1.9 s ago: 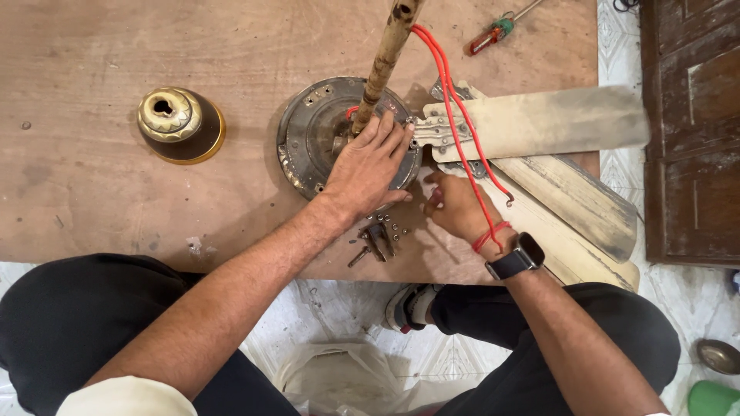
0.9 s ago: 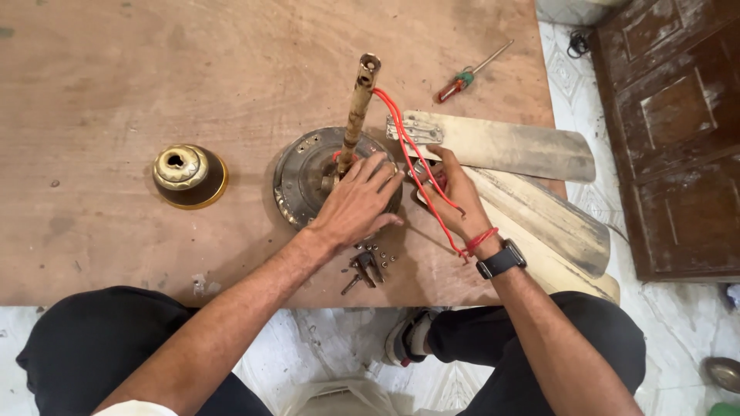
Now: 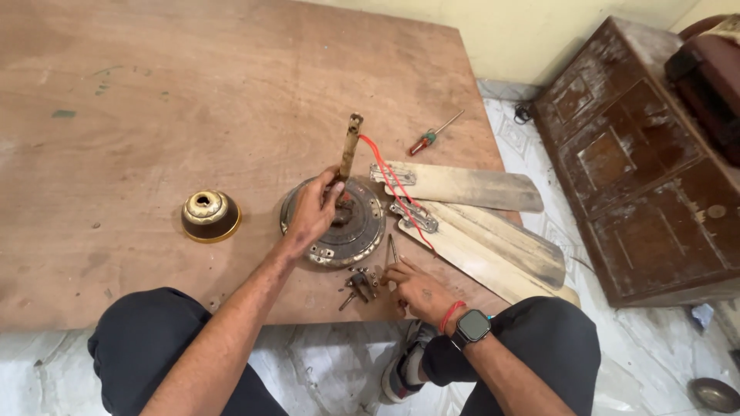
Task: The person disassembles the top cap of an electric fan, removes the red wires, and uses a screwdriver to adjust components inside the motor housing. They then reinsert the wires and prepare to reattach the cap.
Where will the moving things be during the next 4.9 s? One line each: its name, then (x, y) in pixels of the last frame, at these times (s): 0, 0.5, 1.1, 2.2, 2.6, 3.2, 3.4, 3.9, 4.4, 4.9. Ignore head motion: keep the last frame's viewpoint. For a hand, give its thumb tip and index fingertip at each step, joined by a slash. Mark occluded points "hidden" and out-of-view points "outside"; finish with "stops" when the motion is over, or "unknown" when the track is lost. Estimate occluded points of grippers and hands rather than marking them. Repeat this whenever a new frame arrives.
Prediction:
red wires: (388, 179) (400, 141) (299, 156) (398, 140) (305, 91) (387, 99) (314, 83) (404, 125) (342, 156) (311, 84)
red-handled screwdriver: (397, 275) (410, 255) stops
left hand: (341, 184)/(341, 166) (347, 179)/(341, 170) (348, 175)/(351, 156) (356, 179)/(342, 168) (349, 184)/(354, 163) stops
right hand: (408, 305)/(401, 307) (409, 305)/(404, 264) (404, 310)/(400, 270) stops

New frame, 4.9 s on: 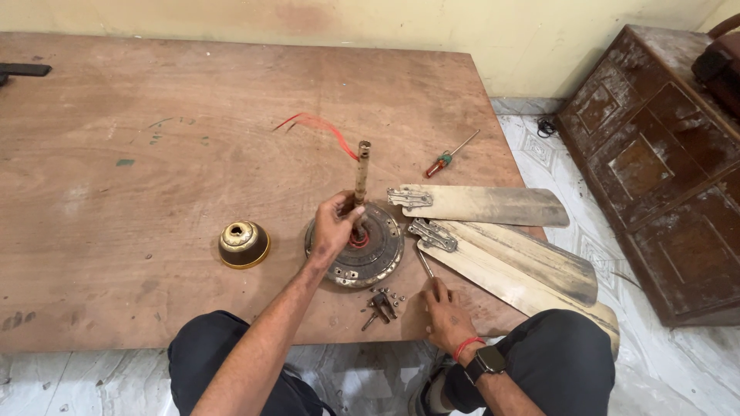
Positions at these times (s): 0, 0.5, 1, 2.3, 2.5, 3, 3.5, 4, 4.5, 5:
red wires: (318, 122) (402, 147) (305, 173) (405, 152) (372, 126) (360, 210) (371, 123) (321, 195) (396, 135) (302, 142)

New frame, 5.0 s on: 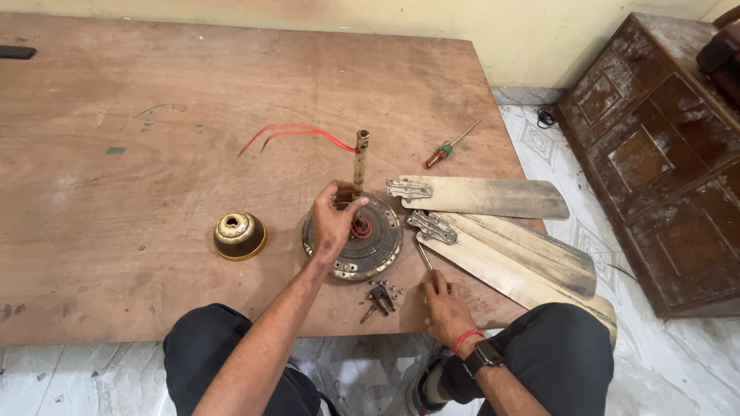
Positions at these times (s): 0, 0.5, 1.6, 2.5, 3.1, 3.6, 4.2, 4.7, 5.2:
brown and gold fan cap: (239, 235) (239, 235) (243, 226) (377, 298) (391, 269) (405, 274) (406, 264) (393, 257) (393, 244)
red wires: (301, 129) (310, 197) (342, 201) (342, 201) (338, 205) (361, 209) (370, 209) stops
left hand: (366, 200)/(358, 189) (370, 201)/(356, 192) (267, 235)/(231, 202) (372, 334)/(382, 271) (331, 233)/(359, 225) (388, 238)/(387, 229) (407, 248)/(396, 233) (392, 233)/(390, 227) (394, 239)/(380, 227)
right hand: (430, 326)/(422, 287) (430, 326)/(423, 287) (431, 322)/(423, 285) (370, 322)/(382, 260) (426, 264)/(398, 258) (442, 273)/(417, 261) (439, 266)/(413, 256) (425, 267)/(407, 254) (417, 271)/(404, 244)

